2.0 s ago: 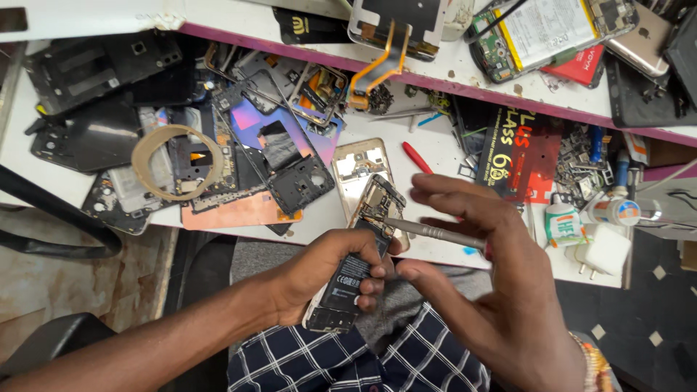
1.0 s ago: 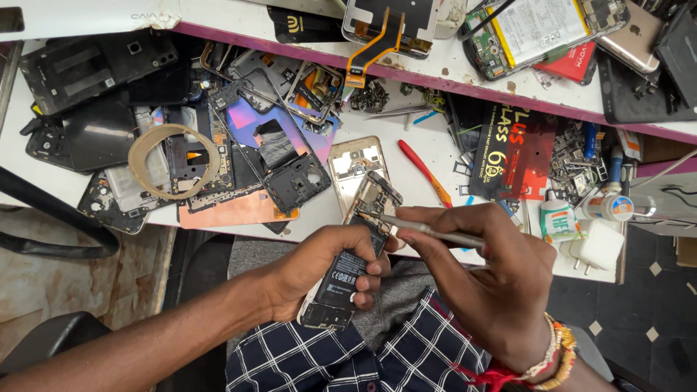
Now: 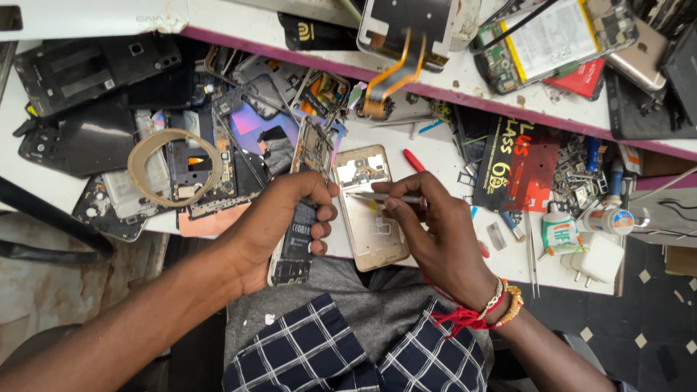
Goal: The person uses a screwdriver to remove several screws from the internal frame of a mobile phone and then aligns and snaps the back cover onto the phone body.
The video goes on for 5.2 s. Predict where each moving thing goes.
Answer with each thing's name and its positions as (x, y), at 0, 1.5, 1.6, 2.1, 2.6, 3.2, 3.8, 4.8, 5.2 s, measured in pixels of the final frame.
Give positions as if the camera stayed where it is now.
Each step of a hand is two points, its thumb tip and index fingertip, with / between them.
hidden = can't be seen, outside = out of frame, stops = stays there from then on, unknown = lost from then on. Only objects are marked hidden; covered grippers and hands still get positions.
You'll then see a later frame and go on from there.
opened phone body with black battery: (302, 204) (354, 250) (356, 249) (362, 257) stops
silver screwdriver with pink cap: (387, 197) (479, 189) (489, 187) (523, 194) (523, 193) (518, 193) (524, 192) (521, 190) (516, 191)
left hand: (325, 197)/(334, 193) (363, 249)/(403, 249) (360, 249)/(405, 249) (352, 257)/(417, 254) (351, 264)/(425, 258) (351, 262)/(423, 256) (352, 262)/(420, 257) (356, 265)/(419, 257) (359, 266)/(419, 257)
right hand: (390, 202)/(392, 196) (486, 185)/(487, 179) (498, 184)/(501, 178) (548, 187)/(548, 176) (550, 186)/(549, 172) (542, 189)/(544, 171) (547, 189)/(552, 176) (545, 188)/(554, 179) (544, 188)/(547, 166)

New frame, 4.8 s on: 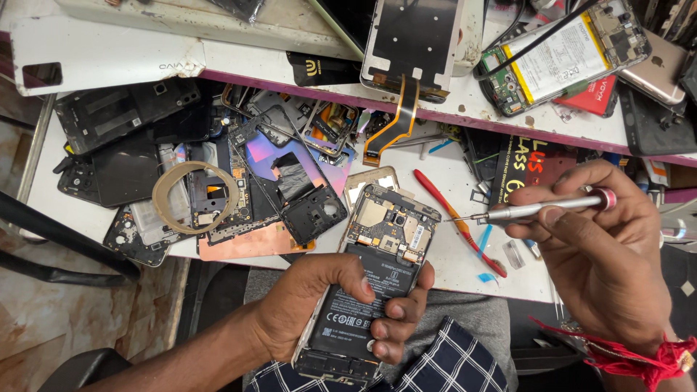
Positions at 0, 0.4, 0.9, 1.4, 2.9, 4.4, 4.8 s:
opened phone body with black battery: (367, 285) (368, 286) (368, 285) (375, 293) (371, 287) (368, 279) (363, 271)
silver screwdriver with pink cap: (529, 210) (525, 212) (524, 212) (529, 212) (532, 219) (496, 235) (483, 231)
left hand: (361, 290)/(424, 281) (364, 292)/(424, 282) (364, 290)/(425, 280) (376, 301)/(431, 294) (375, 293)/(425, 281) (378, 284)/(414, 274) (374, 273)/(409, 267)
right hand: (554, 208)/(562, 200) (552, 209)/(555, 186) (551, 209)/(551, 187) (554, 209)/(555, 188) (541, 222)/(560, 199) (485, 253)/(505, 211) (471, 237)/(489, 214)

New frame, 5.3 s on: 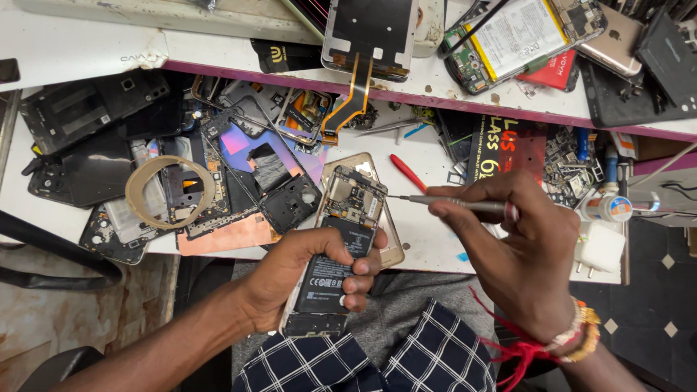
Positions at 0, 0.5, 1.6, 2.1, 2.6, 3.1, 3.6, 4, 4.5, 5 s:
opened phone body with black battery: (333, 254) (322, 236) (298, 216) (290, 213) (291, 209) (287, 209) (287, 209) (301, 221) (331, 270) (273, 225)
silver screwdriver with pink cap: (452, 203) (437, 198) (458, 156) (408, 220) (417, 211) (418, 193) (413, 189) (422, 232) (422, 232) hidden
left hand: (344, 255)/(381, 245) (332, 245)/(368, 231) (311, 205)/(338, 198) (303, 203)/(329, 197) (303, 200)/(329, 192) (299, 197)/(320, 190) (299, 197)/(318, 191) (313, 202)/(344, 206) (336, 227)/(392, 254) (285, 189)/(307, 202)
right hand: (442, 204)/(468, 201) (442, 191)/(469, 188) (438, 176)/(439, 174) (397, 229)/(407, 233) (399, 218)/(412, 224) (423, 206)/(431, 187) (419, 203)/(425, 183) (413, 197)/(420, 182) (454, 206)/(453, 208) (388, 228)/(384, 206)

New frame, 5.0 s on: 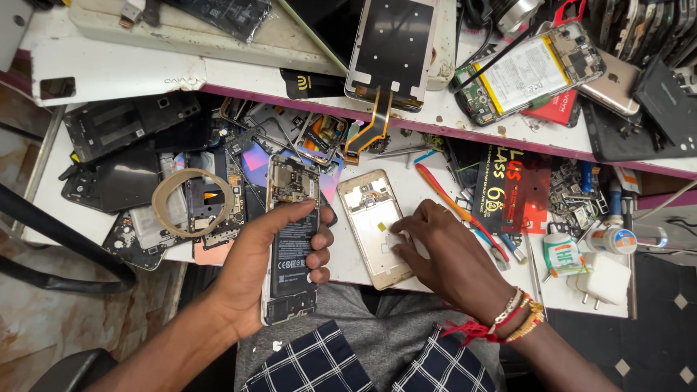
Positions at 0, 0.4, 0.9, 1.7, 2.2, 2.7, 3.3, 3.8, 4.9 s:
gold phone back cover: (378, 229) (378, 229) (378, 229) (378, 229) (378, 229) (373, 232) (380, 210) (370, 212) (386, 189)
small metal SIM tray: (389, 246) (381, 237) (384, 224) stops
left hand: (306, 207)/(326, 220) (319, 212)/(336, 227) (323, 213)/(336, 230) (324, 216)/(336, 231) (324, 216)/(337, 232) (323, 216)/(335, 231) stops
right hand: (399, 250)/(396, 229) (395, 247)/(398, 236) (420, 230)/(417, 220) (426, 219)/(429, 213) (387, 239)/(390, 228) (405, 238)/(422, 234) (409, 223)/(418, 206) (397, 227)/(406, 205) (420, 205)/(422, 191)

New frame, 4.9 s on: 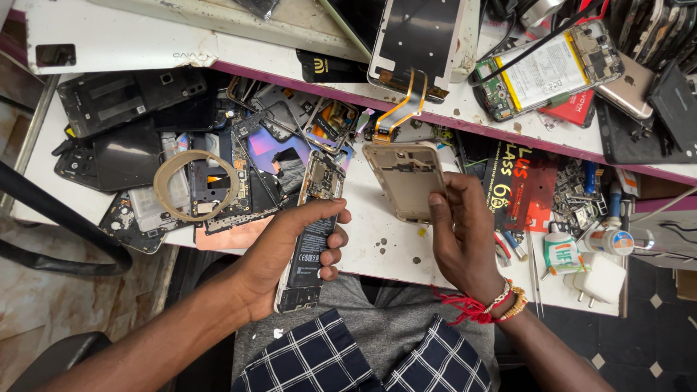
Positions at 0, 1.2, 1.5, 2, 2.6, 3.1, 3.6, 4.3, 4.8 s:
opened phone body with black battery: (310, 233) (310, 233) (310, 234) (306, 227) (316, 242) (397, 283) (423, 292) (511, 307) (448, 268)
gold phone back cover: (408, 183) (405, 201) (405, 200) (473, 203) (495, 262) (645, 330) (612, 336) (583, 339) (557, 356)
left hand: (337, 206)/(344, 221) (336, 204)/(343, 220) (336, 205)/(343, 221) (334, 196)/(341, 212) (341, 206)/(354, 219) (378, 228)/(439, 260) (539, 337)/(446, 249) (631, 356)/(504, 229) (505, 288)/(464, 227)
right hand: (433, 200)/(436, 187) (433, 211)/(417, 192) (433, 210)/(416, 189) (466, 243)/(460, 211) (554, 303)/(507, 254) (632, 314)/(507, 241) (641, 325)/(526, 248) (632, 333)/(520, 251) (617, 337)/(549, 245)

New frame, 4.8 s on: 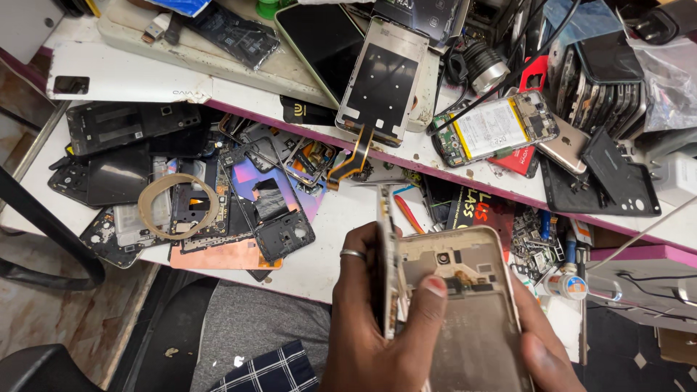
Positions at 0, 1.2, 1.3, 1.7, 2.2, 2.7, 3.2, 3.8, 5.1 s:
opened phone body with black battery: (389, 267) (364, 271) (368, 272) (379, 284) (381, 287) (376, 284) (372, 283) (399, 273) (388, 297)
gold phone back cover: (460, 324) (440, 337) (442, 337) (450, 332) (452, 333) (451, 331) (446, 329) (471, 326) (529, 314)
left hand: (431, 280)/(404, 234) (422, 293)/(396, 250) (425, 300)/(400, 254) (430, 327)/(406, 257) (428, 331)/(408, 258) (421, 320)/(406, 261) (416, 329)/(417, 302) (430, 308)/(427, 270) (335, 246)/(425, 261)
right hand: (535, 337)/(490, 266) (456, 333)/(465, 288) (458, 332)/(469, 288) (469, 336)/(478, 288) (469, 336)/(477, 288) (463, 335)/(472, 287) (456, 332)/(461, 282) (467, 354)/(481, 278) (554, 320)/(500, 271)

